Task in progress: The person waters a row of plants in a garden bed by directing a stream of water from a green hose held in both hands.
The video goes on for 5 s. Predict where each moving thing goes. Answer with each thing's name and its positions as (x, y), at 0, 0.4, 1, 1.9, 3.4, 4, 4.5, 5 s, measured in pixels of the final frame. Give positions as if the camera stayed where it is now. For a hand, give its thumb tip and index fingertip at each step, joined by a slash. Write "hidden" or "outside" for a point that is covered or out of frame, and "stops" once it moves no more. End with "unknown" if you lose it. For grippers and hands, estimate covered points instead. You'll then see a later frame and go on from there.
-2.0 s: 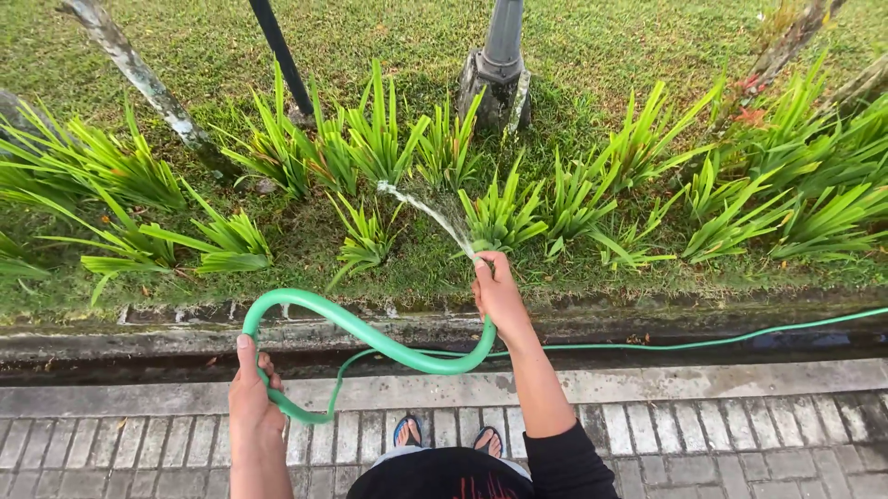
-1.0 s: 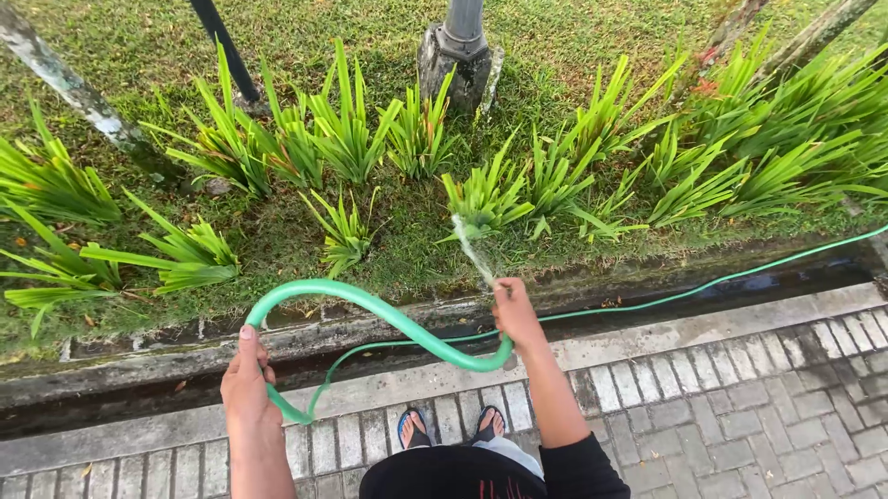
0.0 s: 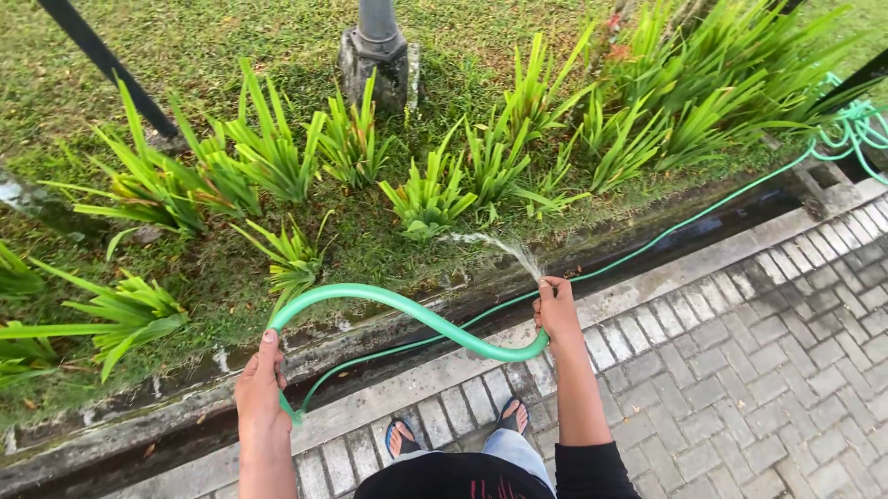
green garden hose: (416, 312) (492, 290) (537, 281) (541, 260) (584, 240) (524, 265) (553, 248) (578, 250)
left hand: (267, 336)/(279, 357) (356, 312)/(363, 329) (417, 312)/(426, 328) (417, 273)/(427, 293) (469, 267)/(479, 282) (415, 294)/(429, 307) (438, 269)/(448, 281) (473, 252)/(480, 268)
right hand: (541, 284)/(542, 283) (622, 262)/(622, 262) (633, 249)/(630, 249) (665, 224)/(662, 224) (692, 184)/(689, 184) (610, 188)/(603, 187) (650, 191)/(645, 189) (659, 224)/(654, 224)

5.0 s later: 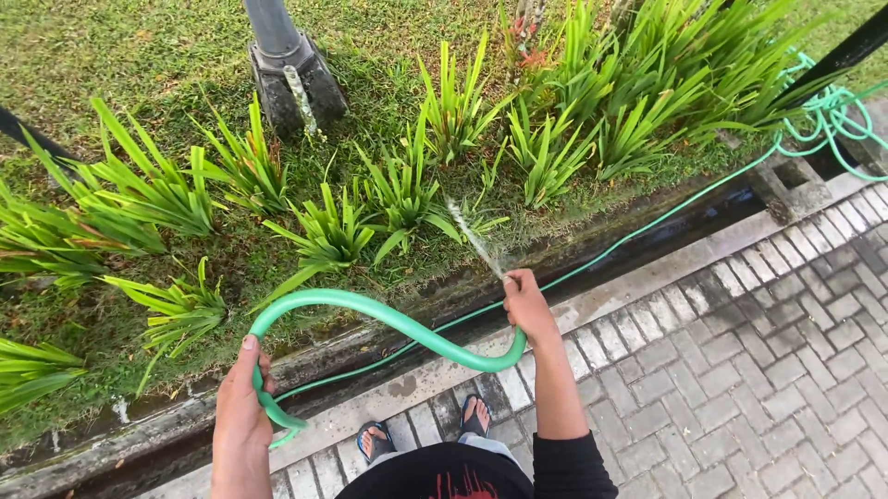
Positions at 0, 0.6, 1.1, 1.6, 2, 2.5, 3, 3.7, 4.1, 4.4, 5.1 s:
green garden hose: (398, 320) (424, 315) (446, 315) (439, 324) (430, 328) (405, 332) (358, 348) (332, 347) (277, 364) (229, 382) (151, 420)
left hand: (247, 342)/(264, 355) (278, 338)/(289, 353) (295, 332)/(305, 347) (286, 337)/(299, 351) (274, 343)/(289, 360) (253, 356)/(270, 369) (210, 380)/(232, 384) (179, 403)/(201, 408) (130, 427)/(158, 429) (81, 452)/(116, 455) outside
right hand: (506, 279)/(507, 277) (545, 284)/(546, 283) (594, 284)/(595, 283) (589, 279)/(589, 277) (588, 269)/(586, 266) (547, 265)/(548, 263) (486, 267)/(485, 262) (485, 253)/(485, 251) (421, 257)/(421, 255) (357, 270)/(358, 267) (275, 291)/(278, 289)

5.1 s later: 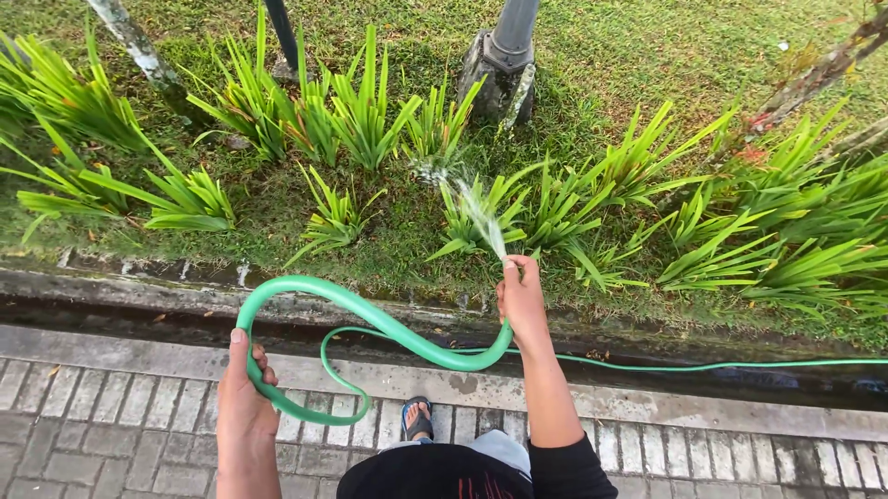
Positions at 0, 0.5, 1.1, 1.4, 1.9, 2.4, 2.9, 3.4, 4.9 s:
green garden hose: (370, 315) (380, 319) (308, 330) (251, 329) (205, 338) (189, 338) (183, 335) (196, 331) (252, 310)
left hand: (234, 334)/(256, 352) (235, 345)/(256, 359) (147, 359)/(172, 370) (86, 339)/(118, 350) (38, 338)/(77, 338) (27, 335)/(68, 344) (29, 334)/(67, 340) (35, 331)/(73, 333) (87, 304)/(116, 318)
right hand: (508, 264)/(504, 262) (514, 273)/(511, 269) (455, 269)/(452, 265) (403, 263)/(403, 259) (363, 267)/(363, 264) (340, 265)/(339, 262) (328, 273)/(327, 270) (333, 287)/(334, 286) (353, 308)/(355, 307)

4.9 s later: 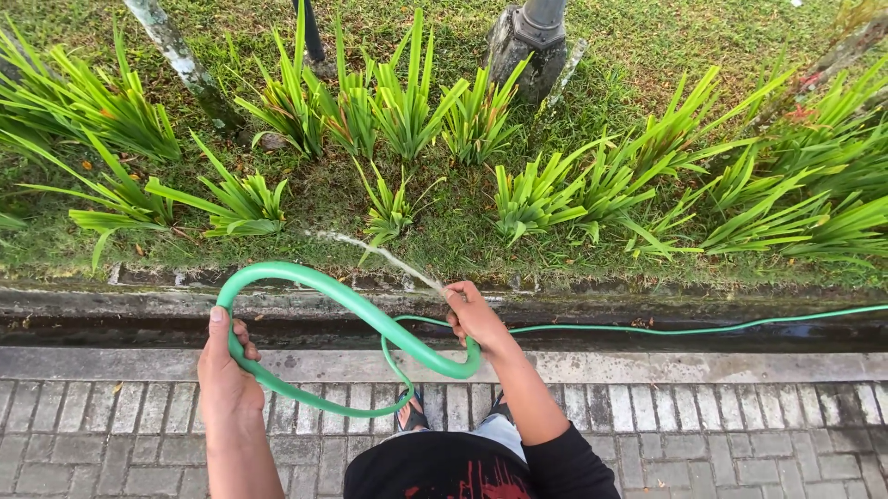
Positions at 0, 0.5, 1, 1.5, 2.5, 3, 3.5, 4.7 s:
green garden hose: (357, 305) (389, 296) (371, 304) (370, 301) (427, 299) (507, 308) (544, 314) (579, 308)
left hand: (212, 312)/(235, 324) (236, 302)/(251, 313) (224, 308)/(241, 318) (216, 312)/(236, 323) (281, 281)/(291, 298) (360, 269)/(362, 282) (421, 269)/(421, 283) (458, 259)/(459, 272)
right hand: (447, 295)/(445, 294) (497, 293)/(496, 292) (481, 288)/(476, 286) (490, 285)/(487, 282) (550, 314)/(549, 312) (673, 334)/(668, 330) (682, 318)/(679, 313) (713, 309)/(708, 304)

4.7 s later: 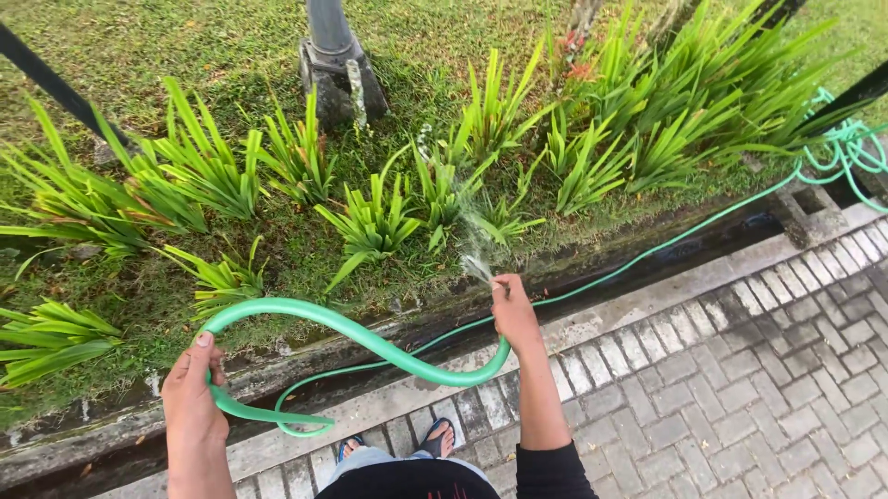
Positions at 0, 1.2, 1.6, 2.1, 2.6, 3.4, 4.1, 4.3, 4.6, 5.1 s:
green garden hose: (361, 335) (247, 367) (289, 360) (342, 343) (426, 314) (475, 303) (424, 312) (395, 320) (334, 342) (246, 387)
left hand: (203, 338)/(214, 350) (75, 383)/(96, 388) (116, 370)/(131, 379) (187, 343)/(199, 358) (279, 323)/(285, 336) (328, 307)/(334, 320) (272, 335)/(283, 350) (244, 351)/(257, 360) (174, 384)/(192, 390) (67, 465)/(99, 474)
right hand: (496, 285)/(496, 280) (391, 301)/(390, 297) (457, 294)/(460, 291) (492, 285)/(491, 279) (567, 267)/(567, 266) (621, 254)/(621, 252) (560, 236)/(558, 233) (527, 238)/(524, 235) (462, 242)/(460, 240) (368, 266)/(366, 262)

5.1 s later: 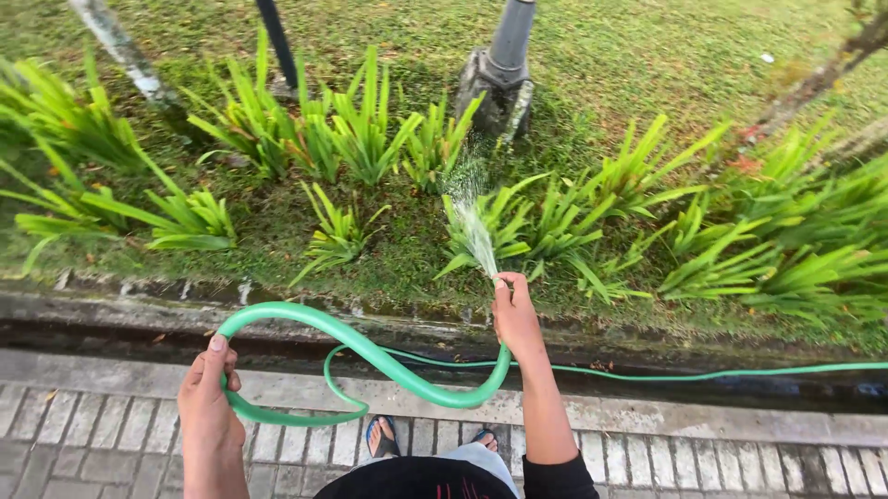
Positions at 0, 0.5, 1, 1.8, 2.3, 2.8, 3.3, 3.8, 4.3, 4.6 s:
green garden hose: (359, 344) (270, 376) (234, 383) (209, 402) (198, 405) (202, 400) (228, 385) (234, 377) (233, 377) (259, 363)
left hand: (215, 342)/(229, 360) (119, 398)/(141, 409) (88, 404)/(116, 419) (72, 423)/(101, 433) (60, 430)/(90, 432) (61, 428)/(91, 430) (75, 414)/(102, 416) (80, 407)/(110, 414) (78, 409)/(107, 420) (103, 389)/(130, 402)
right hand: (497, 284)/(495, 280) (388, 276)/(385, 273) (333, 284)/(329, 279) (292, 287)/(286, 284) (279, 296)/(274, 294) (288, 296)/(284, 294) (319, 295)/(316, 293) (327, 303)/(325, 301) (337, 303)/(334, 302) (366, 306)/(364, 304)

